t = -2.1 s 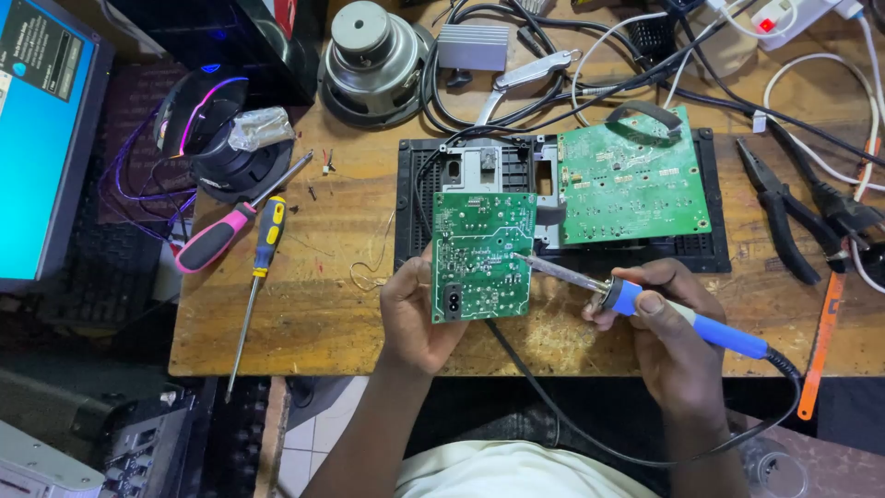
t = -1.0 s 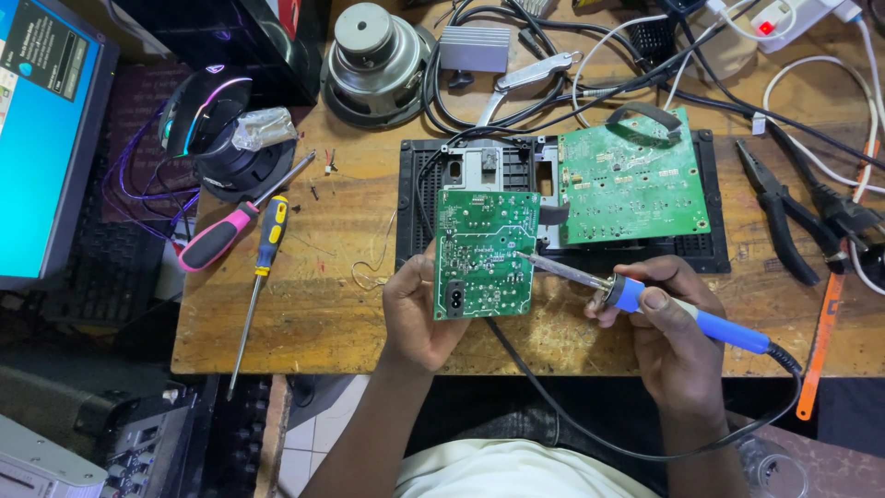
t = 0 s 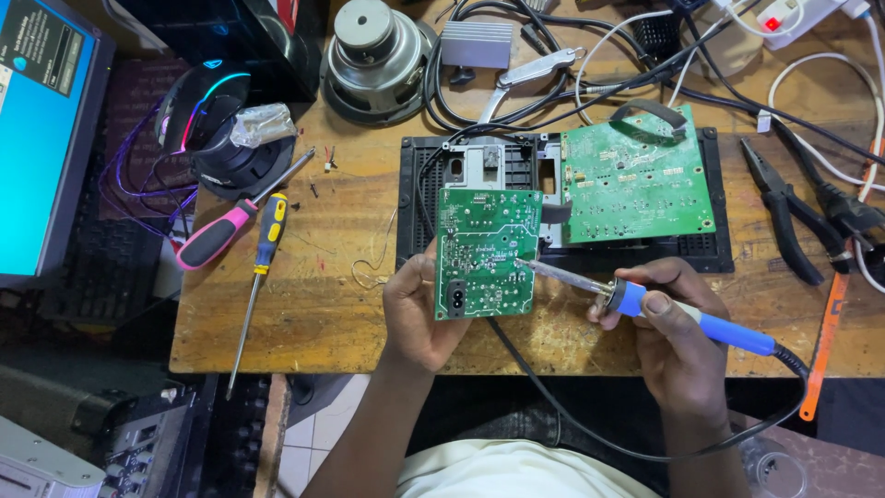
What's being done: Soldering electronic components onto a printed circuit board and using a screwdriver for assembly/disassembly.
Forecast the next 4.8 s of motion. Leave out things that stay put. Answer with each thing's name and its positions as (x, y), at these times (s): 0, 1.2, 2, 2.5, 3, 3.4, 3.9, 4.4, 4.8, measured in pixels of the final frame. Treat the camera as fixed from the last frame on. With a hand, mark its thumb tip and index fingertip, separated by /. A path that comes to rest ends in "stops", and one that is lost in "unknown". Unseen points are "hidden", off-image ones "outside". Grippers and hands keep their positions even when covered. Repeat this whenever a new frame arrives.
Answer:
left hand: (443, 262)/(473, 225) (445, 265)/(474, 224) (444, 262)/(471, 230) (443, 265)/(474, 228) (444, 262)/(476, 226) (444, 262)/(475, 228) (447, 265)/(478, 225) (447, 264)/(479, 218) (450, 267)/(473, 244)
right hand: (648, 295)/(621, 278) (660, 291)/(634, 271) stops

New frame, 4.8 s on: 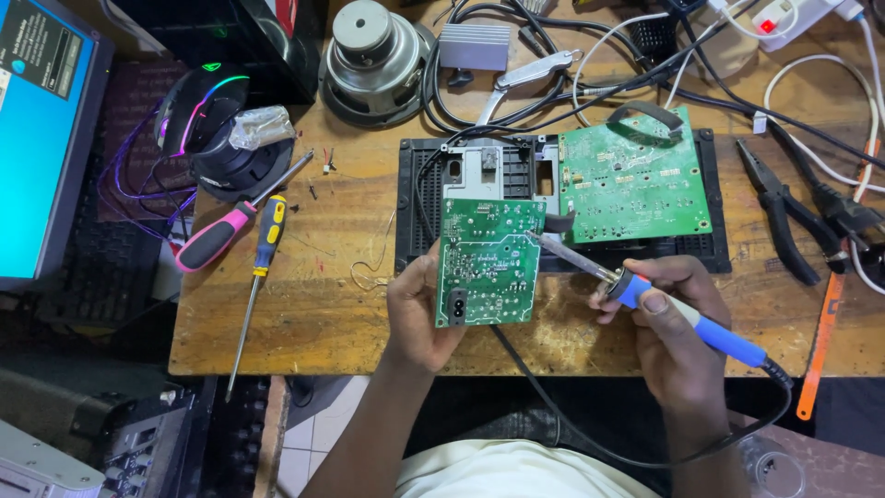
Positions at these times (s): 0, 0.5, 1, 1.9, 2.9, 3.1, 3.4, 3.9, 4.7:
left hand: (449, 268)/(472, 246) (453, 269)/(474, 244) (446, 265)/(473, 239) (449, 270)/(460, 254) (449, 267)/(456, 262) (449, 275)/(455, 264) (447, 274)/(458, 259) (446, 266)/(469, 244) (448, 269)/(474, 233)
right hand: (647, 295)/(630, 269) (636, 303)/(627, 274) (634, 307)/(627, 275) (620, 317)/(622, 287) (619, 318)/(623, 289) (628, 311)/(623, 276) (635, 305)/(625, 271) (643, 298)/(626, 266) (645, 295)/(626, 264)

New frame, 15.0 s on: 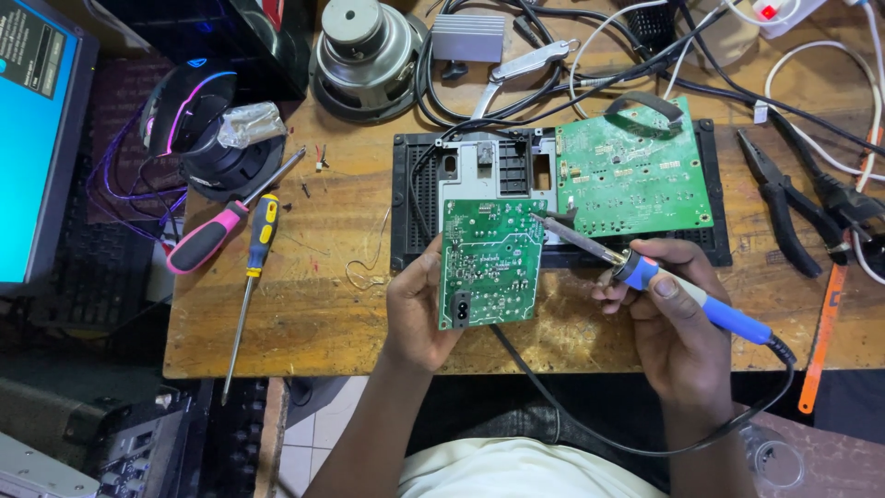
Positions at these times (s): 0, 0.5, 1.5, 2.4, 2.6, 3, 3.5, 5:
small green circuit board with black power socket: (491, 263) (489, 263) (490, 264) (491, 263) (491, 262) (490, 263) (490, 263) (506, 285)
blue-handled soldering iron: (651, 277) (647, 282) (649, 278) (654, 277) (652, 278) (650, 277) (649, 280) (673, 285)
left hand: (446, 258)/(477, 227) (448, 257)/(479, 228) (443, 255)/(476, 228) (445, 257)/(476, 228) (446, 255)/(477, 225) (445, 256)/(477, 221) (446, 258)/(478, 225) (475, 324)/(477, 301)
right hand: (658, 279)/(636, 249) (650, 285)/(635, 255) (653, 280)/(634, 252) (664, 279)/(640, 249) (659, 280)/(636, 250) (656, 278)/(634, 249) (651, 279)/(632, 253) (698, 291)/(661, 265)

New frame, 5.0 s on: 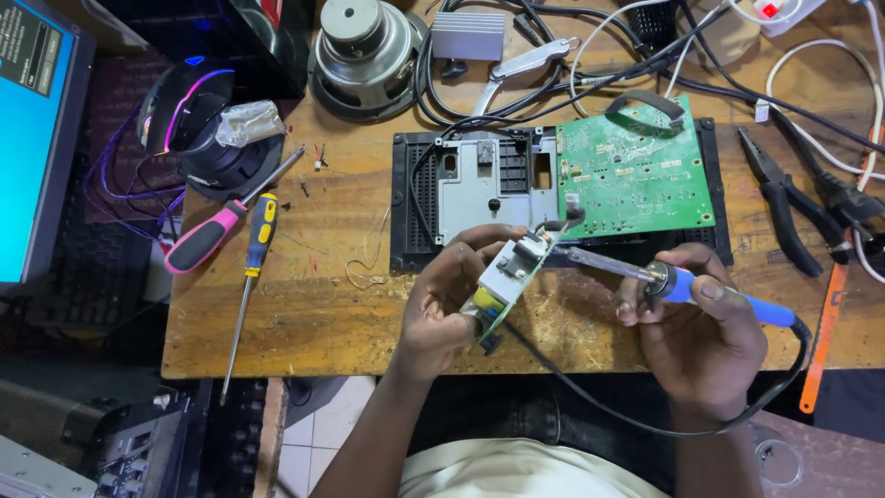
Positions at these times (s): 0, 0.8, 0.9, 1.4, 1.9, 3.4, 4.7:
small green circuit board with black power socket: (509, 285) (511, 321) (513, 324) (518, 328) (516, 326) (488, 304) (492, 302)
blue-handled soldering iron: (676, 285) (675, 310) (677, 310) (679, 307) (677, 305) (657, 290) (656, 286)
left hand: (478, 324)/(479, 301) (496, 336)/(498, 285) (500, 340)/(500, 291) (506, 343)/(503, 296) (509, 344)/(506, 297) (468, 289)/(506, 234) (472, 297)/(508, 233)
right hand: (701, 291)/(664, 265) (700, 313)/(661, 293) (701, 312)/(663, 294) (705, 308)/(667, 294) (702, 306)/(664, 291) (673, 289)/(639, 265) (674, 285)/(637, 259)

